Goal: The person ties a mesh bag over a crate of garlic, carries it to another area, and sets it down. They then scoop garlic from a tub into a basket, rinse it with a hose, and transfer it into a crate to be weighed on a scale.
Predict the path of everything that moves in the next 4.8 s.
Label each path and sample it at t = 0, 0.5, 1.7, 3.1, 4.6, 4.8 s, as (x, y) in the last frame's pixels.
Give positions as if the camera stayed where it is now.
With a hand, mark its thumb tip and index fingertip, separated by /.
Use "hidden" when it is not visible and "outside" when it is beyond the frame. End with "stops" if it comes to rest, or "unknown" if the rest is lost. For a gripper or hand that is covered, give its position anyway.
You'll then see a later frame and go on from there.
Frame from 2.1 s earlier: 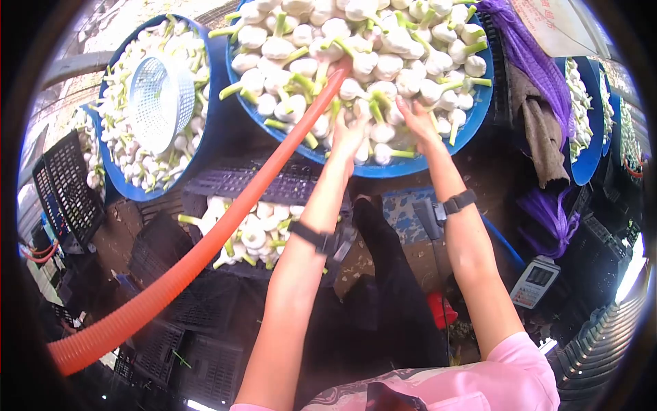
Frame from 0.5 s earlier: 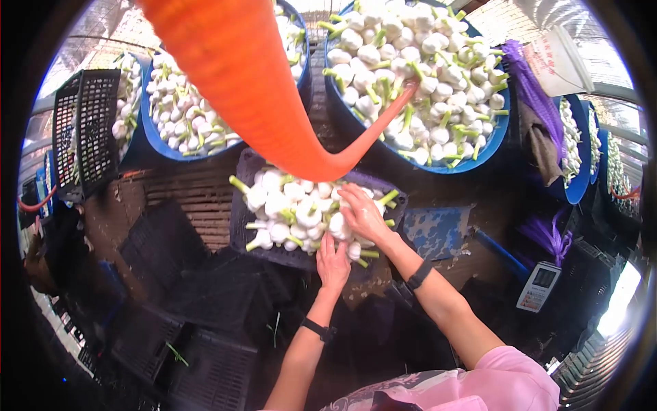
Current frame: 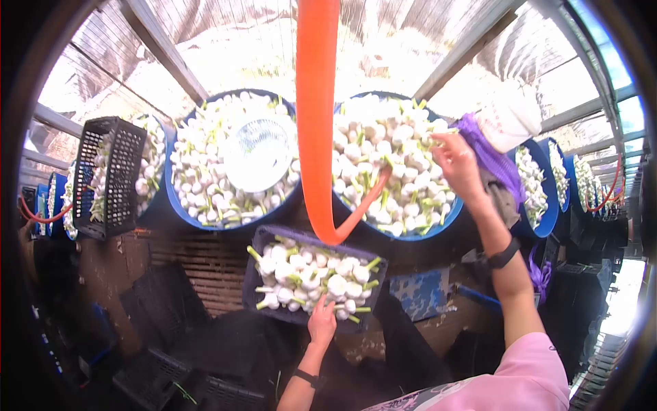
black plastic crate of garlic: (313, 277) (313, 277) (313, 277) (316, 279) (431, 297) (433, 295)
left hand: (331, 314)/(333, 303) (315, 300)/(308, 287) (309, 304)/(301, 299) (264, 261)/(253, 262) (440, 263)/(438, 246) (419, 287)/(417, 282)

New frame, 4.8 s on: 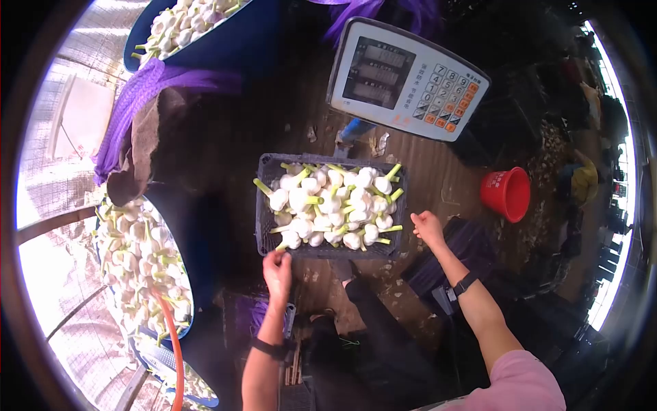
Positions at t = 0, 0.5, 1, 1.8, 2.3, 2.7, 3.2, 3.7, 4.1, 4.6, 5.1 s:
garlic bulb with green stem: hidden hidden hidden (168, 264) (185, 255) (277, 228) (277, 228) (277, 228) (277, 228) hidden hidden
garlic bulb with green stem: hidden hidden hidden hidden hidden hidden hidden hidden (329, 199) (295, 178) (299, 169)
left hand: (287, 257)/(283, 253) (299, 255)/(296, 251) (204, 314)/(196, 313) (179, 305)/(180, 307) (180, 304)/(183, 305) (181, 303)/(184, 304) (181, 304)/(183, 305) (182, 303)/(183, 302) (213, 288)/(206, 284) (284, 225)/(277, 207) (288, 200)/(281, 181)
right hand: (412, 215)/(417, 222) (397, 221)/(401, 227) (223, 280)/(219, 273) (170, 280)/(153, 268) (170, 262)/(173, 262) (311, 233)/(317, 228) (397, 253)/(400, 254) (379, 240)/(383, 234) (324, 205)/(332, 187) (295, 170)/(298, 161) (306, 222)/(312, 203)

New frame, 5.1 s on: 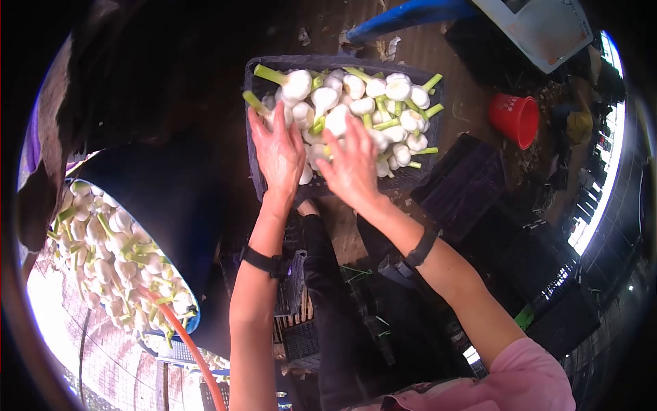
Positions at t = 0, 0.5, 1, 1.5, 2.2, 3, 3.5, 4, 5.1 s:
garlic bulb with green stem: (297, 85) (297, 85) (297, 85) (305, 77) (312, 96) hidden hidden hidden hidden
left hand: (290, 129)/(277, 102) (312, 115)/(317, 94) (318, 144)/(312, 120) (329, 83)/(306, 64) (331, 114)/(324, 102) (320, 82)/(305, 70) (331, 117)/(326, 98) (323, 120)/(319, 102) (347, 124)/(361, 99)
right hand: (323, 159)/(329, 131) (383, 100)/(396, 77) (368, 181)/(361, 158) (380, 94)/(386, 75) (368, 91)/(373, 80) (406, 89)/(412, 82) (333, 82)/(331, 85) (319, 95)/(311, 78) (421, 112)/(418, 96)

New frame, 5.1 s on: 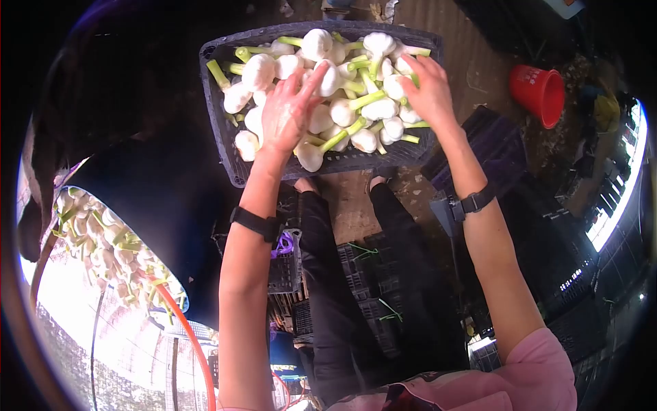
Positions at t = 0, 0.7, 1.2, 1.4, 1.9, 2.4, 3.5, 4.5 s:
purple mesh bag: hidden hidden hidden hidden hidden (222, 127) (211, 108) (286, 51)
left hand: (314, 98)/(324, 67) (312, 170)/(311, 145) (323, 174)/(331, 147) (331, 156)/(322, 127) (210, 173)/(200, 170) (231, 170)/(241, 173) (226, 174)/(223, 175) (254, 218)/(250, 201)
right hand: (410, 77)/(406, 58) (381, 124)/(390, 110) (378, 149)/(376, 139) (378, 120)/(378, 109) (327, 103)/(321, 86) (211, 22)/(223, 17) (203, 43)/(214, 43) (344, 46)/(339, 43)

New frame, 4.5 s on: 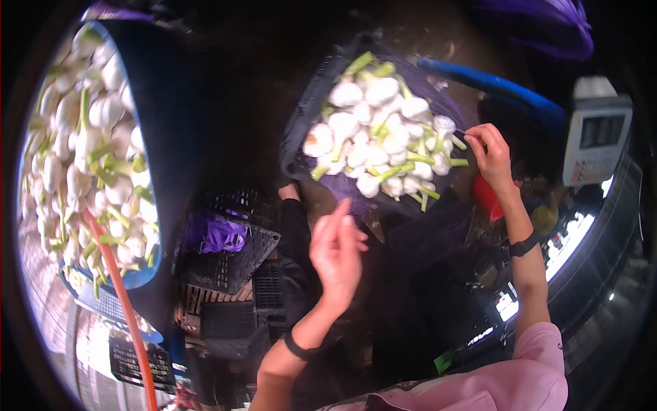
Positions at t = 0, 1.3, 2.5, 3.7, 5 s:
purple mesh bag: (426, 103) (389, 133) (355, 134) (377, 164) (401, 150)
left hand: (350, 221)/(350, 203) (388, 210)/(381, 198) (397, 213)/(396, 210) (414, 242)/(414, 232) (197, 267)/(196, 266)
right hand: (468, 137)/(470, 135) (491, 149)/(482, 155) (430, 191)/(420, 191) (446, 200)/(448, 195) (336, 270)/(329, 269)

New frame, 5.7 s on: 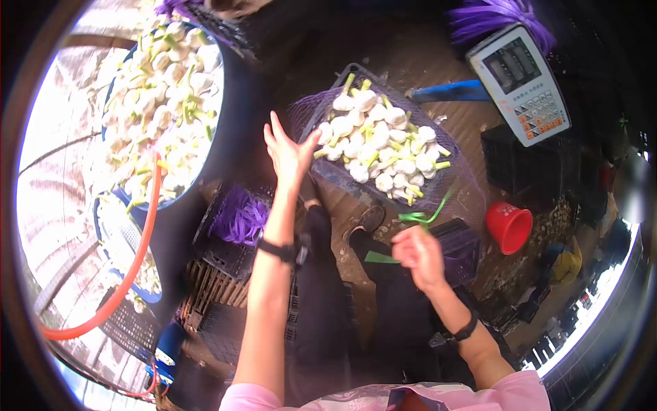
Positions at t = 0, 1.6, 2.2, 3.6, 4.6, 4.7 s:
purple mesh bag: (385, 144) (388, 149) (368, 142) (368, 150) stops
green plastic tie strip: (411, 224) (339, 130) (365, 130) (403, 151) (377, 173) (374, 173)
left hand: (320, 134)/(270, 113) (371, 135)/(375, 146) (366, 141)/(360, 158) (383, 158)/(383, 161) (392, 184)/(387, 181) (393, 190)/(387, 185)
right hand: (417, 228)/(398, 240) (353, 144)/(354, 140) (384, 134)/(384, 147) (414, 141)/(425, 132) (368, 156)/(375, 169) (383, 167)/(382, 170)

